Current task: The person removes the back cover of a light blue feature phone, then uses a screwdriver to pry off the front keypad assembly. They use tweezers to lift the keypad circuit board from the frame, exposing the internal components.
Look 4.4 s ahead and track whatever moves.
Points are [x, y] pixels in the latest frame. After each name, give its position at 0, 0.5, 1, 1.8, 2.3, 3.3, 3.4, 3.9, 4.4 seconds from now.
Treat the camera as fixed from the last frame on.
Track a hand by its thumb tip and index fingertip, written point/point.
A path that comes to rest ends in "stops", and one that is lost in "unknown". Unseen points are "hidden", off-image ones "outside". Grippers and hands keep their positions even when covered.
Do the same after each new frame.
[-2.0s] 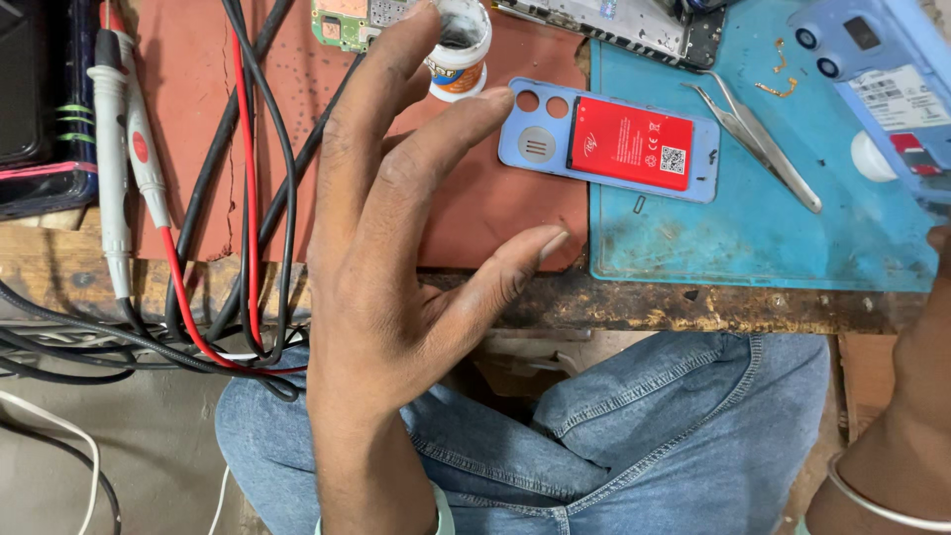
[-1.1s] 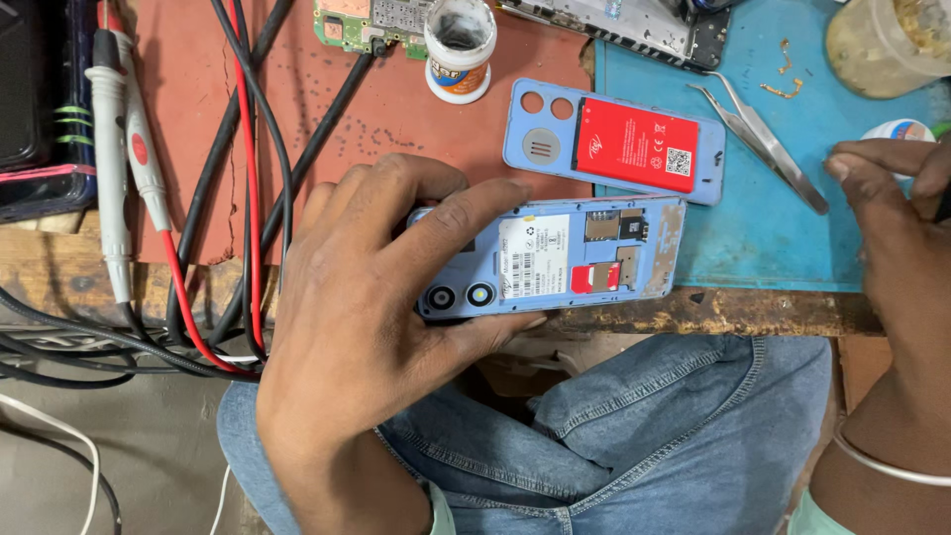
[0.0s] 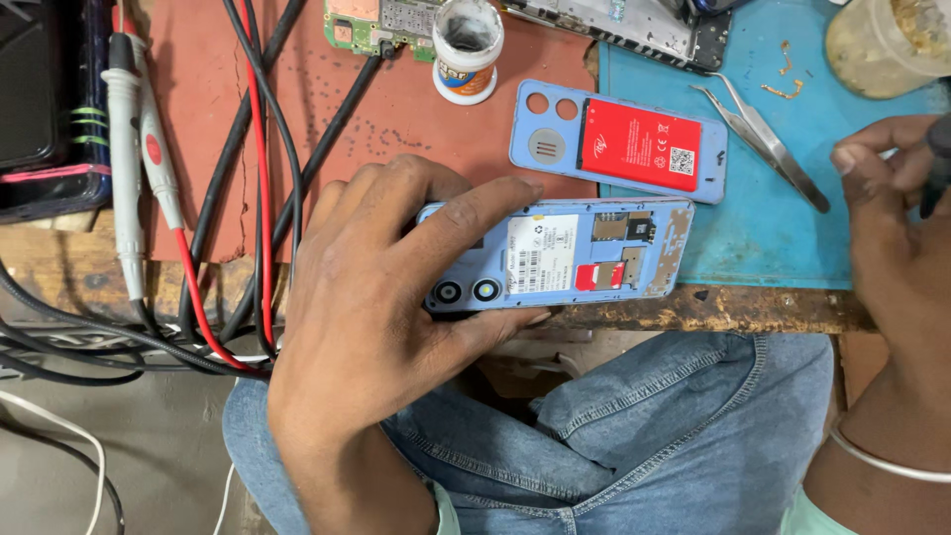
light blue feature phone: [553, 254] [558, 256] [566, 261] [603, 275] [570, 241] [570, 259] stops
black and teal screwdriver: [936, 166] [887, 236] [853, 285] [882, 301] [886, 291] [838, 186] [845, 180] [835, 161] [819, 155]
left hand: [538, 307]/[537, 175] [516, 326]/[527, 192] [538, 335]/[429, 124] [615, 373]/[609, 216] [571, 308]/[560, 178] [578, 318]/[574, 190] [578, 318]/[572, 191] [582, 316]/[575, 194] [586, 319]/[575, 184]
right hand: [854, 170]/[865, 188] [777, 160]/[793, 182] [691, 284]/[703, 274] [735, 265]/[823, 275] [870, 295]/[885, 289] [798, 205]/[820, 183] [782, 196]/[819, 179] [762, 182]/[793, 191] [759, 175]/[775, 162]

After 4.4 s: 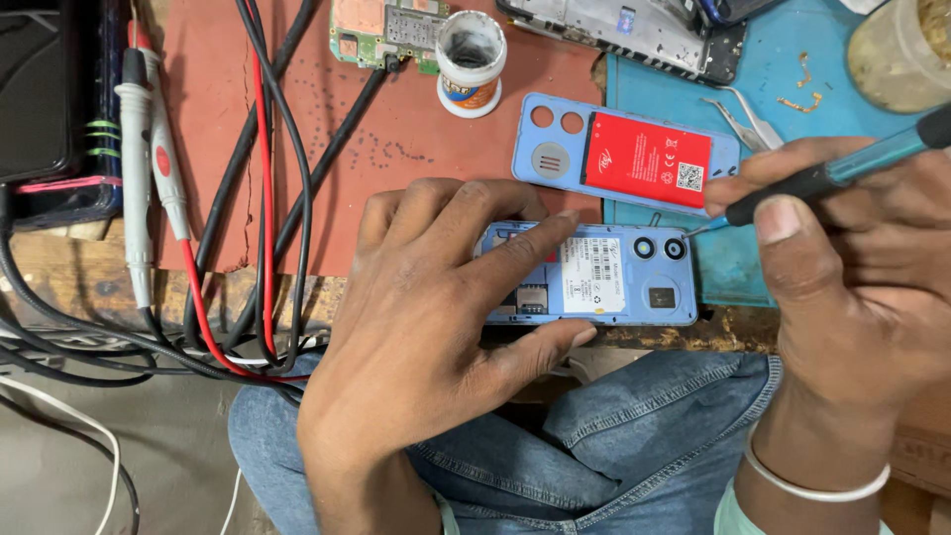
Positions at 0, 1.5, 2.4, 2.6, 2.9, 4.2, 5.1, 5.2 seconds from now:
black and teal screwdriver: [832, 175] [828, 202] [831, 201] [824, 198] [836, 193] [849, 254] [760, 360] [759, 374]
left hand: [586, 337]/[577, 201] [581, 343]/[577, 209] [586, 342]/[570, 180] [584, 344]/[567, 187] [584, 341]/[559, 190] [591, 327]/[569, 183] [580, 324]/[571, 198] [579, 324]/[571, 198]
right hand: [769, 194]/[786, 180] [769, 214]/[796, 244] [779, 207]/[774, 205] [751, 213]/[762, 213] [798, 212]/[798, 174] [804, 256]/[772, 237] [677, 342]/[728, 313] [677, 348]/[732, 319]

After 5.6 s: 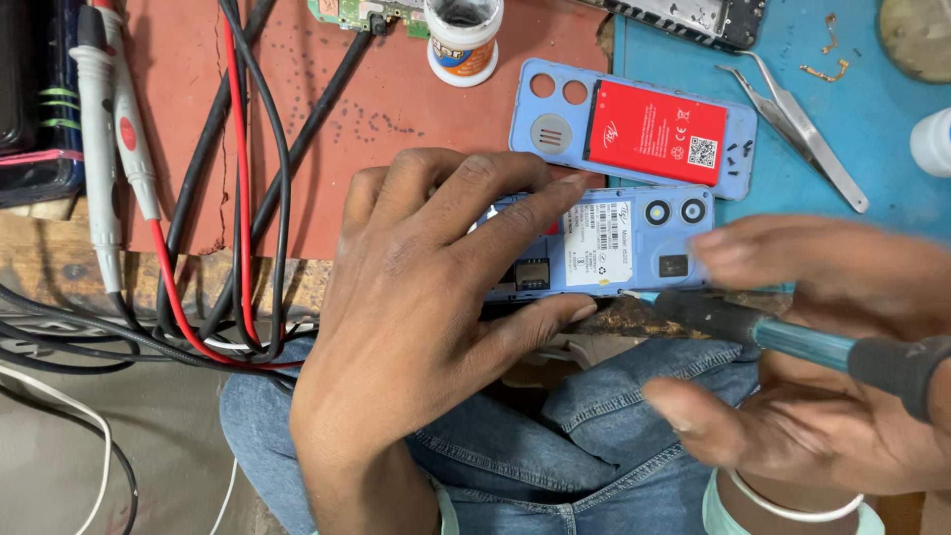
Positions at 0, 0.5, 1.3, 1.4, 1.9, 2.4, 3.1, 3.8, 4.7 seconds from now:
black and teal screwdriver: [780, 336] [740, 369] [773, 344] [773, 345] [786, 302] [814, 286] [710, 290] [703, 264] [683, 291]
right hand: [683, 312]/[742, 293] [656, 380]/[774, 352] [666, 317]/[736, 304] [662, 344]/[707, 325] [681, 341]/[738, 307] [725, 340]/[782, 294] [696, 356]/[754, 303] [699, 346]/[727, 239] [724, 354]/[737, 286]

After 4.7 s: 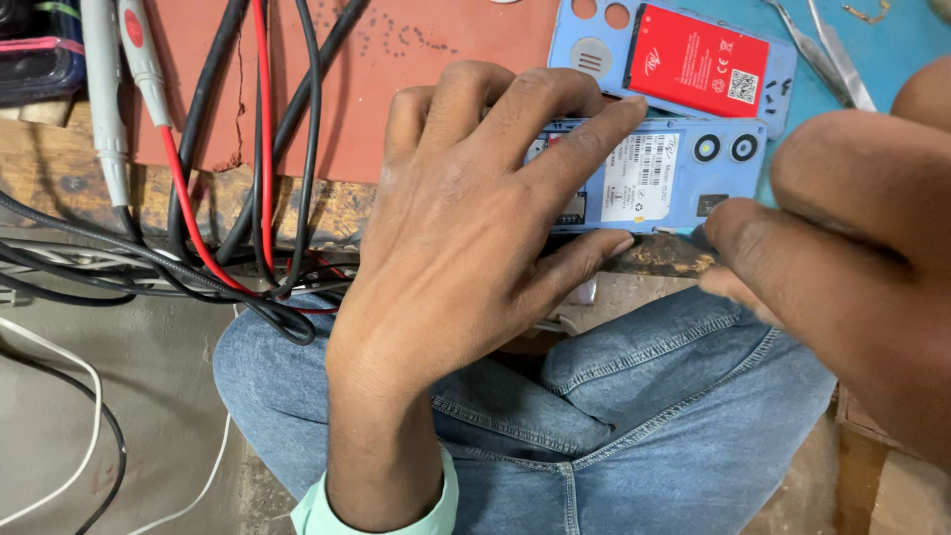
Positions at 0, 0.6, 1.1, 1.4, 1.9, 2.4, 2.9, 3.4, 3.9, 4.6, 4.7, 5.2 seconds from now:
light blue feature phone: [620, 177] [537, 100] [499, 146] [502, 150] [611, 169] [710, 283] [718, 240] [614, 181] [595, 177] [579, 174] [585, 180] [575, 175]
black and teal screwdriver: [704, 238] [858, 222] [772, 253] [758, 262] [801, 262] [724, 269] [759, 248] [777, 181] [746, 154] [631, 117] [731, 134] [717, 120]
left hand: [621, 242]/[639, 95] [571, 131]/[531, 22] [365, 113]/[567, 61] [362, 170]/[578, 69] unknown
right hand: [741, 300]/[760, 232] [821, 248]/[854, 223] [721, 258]/[781, 223] [707, 277]/[785, 229] [738, 252]/[786, 192] [786, 269]/[705, 246] [742, 288]/[745, 196] [722, 220]/[811, 185] [709, 203]/[814, 132] [678, 198]/[802, 120] [689, 182]/[789, 139] [694, 174]/[803, 137]

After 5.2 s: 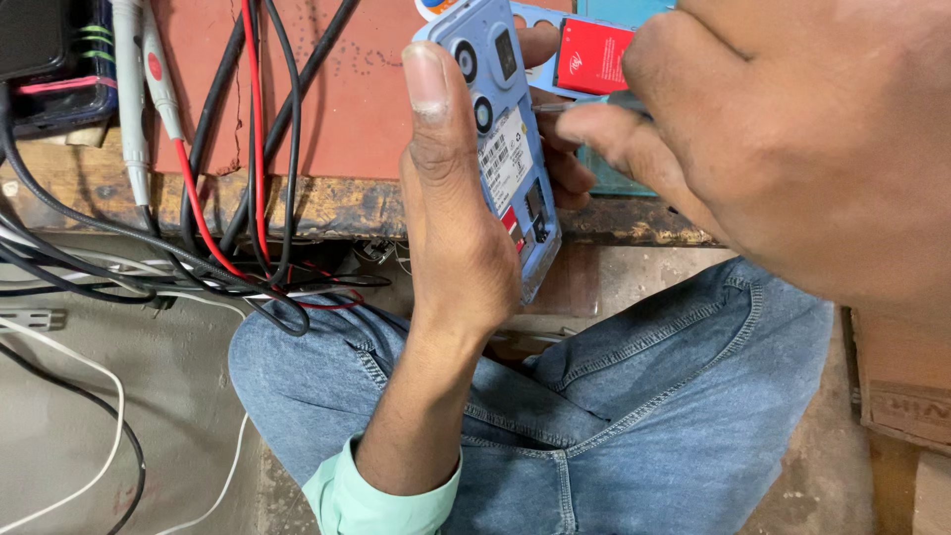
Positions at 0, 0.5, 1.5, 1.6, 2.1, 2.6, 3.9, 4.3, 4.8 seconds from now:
light blue feature phone: [501, 150] [502, 150] [524, 164] [541, 169] [540, 137] [539, 145] [550, 151] stops
black and teal screwdriver: [626, 103] [616, 104] [648, 1] [697, 21] [761, 97] [744, 103] [736, 178] [733, 162] [740, 161]
left hand: [401, 98]/[552, 70] [394, 80]/[551, 62] [524, 45]/[549, 46] [578, 76]/[578, 57] [602, 147]/[578, 74] [552, 216]/[561, 150] [578, 224]/[576, 170] [583, 234]/[569, 177] [581, 234]/[570, 173]
right hand: [615, 150]/[696, 110] [575, 142]/[632, 47] [632, 86]/[661, 12] [676, 109]/[723, 36] [727, 132]/[830, 32] [714, 122]/[822, 32] [701, 184]/[722, 131] [670, 179]/[683, 122] [699, 181]/[693, 114]

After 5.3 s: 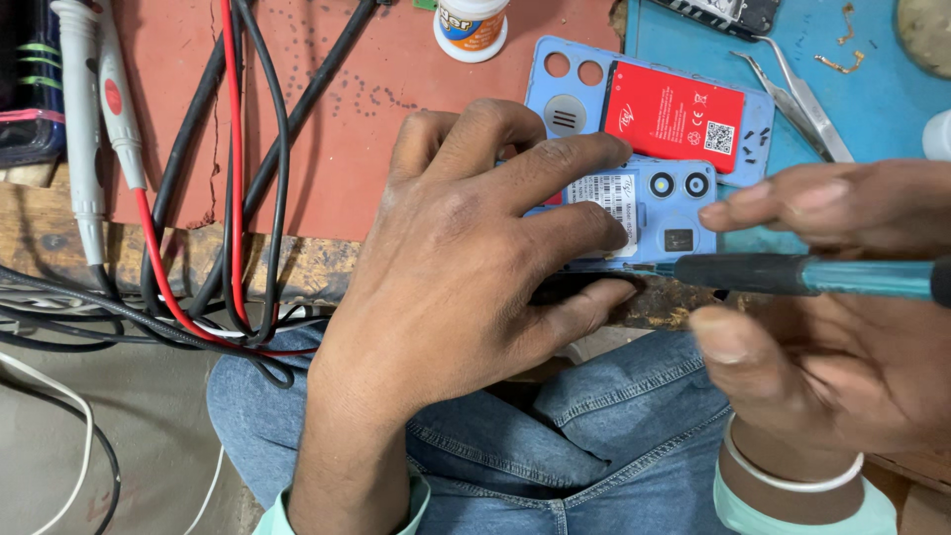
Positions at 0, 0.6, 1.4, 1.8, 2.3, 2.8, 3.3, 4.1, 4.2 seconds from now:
black and teal screwdriver: [805, 275] [808, 265] [817, 254] [898, 235] [887, 249] [873, 276] [884, 241] [878, 242] [882, 231]
left hand: [616, 312]/[607, 244] [616, 312]/[601, 248] [618, 312]/[604, 244] [619, 299]/[606, 247] [617, 294]/[604, 242] [617, 298]/[606, 242] [606, 290]/[605, 240] [612, 292]/[608, 236] [614, 293]/[610, 237]
right hand: [723, 292]/[774, 211] [746, 298]/[750, 235] [777, 285]/[781, 212] [887, 241]/[906, 202] [835, 247]/[854, 219] [809, 273]/[840, 257] [832, 259]/[838, 222] [818, 246]/[857, 216] [845, 255]/[882, 210]

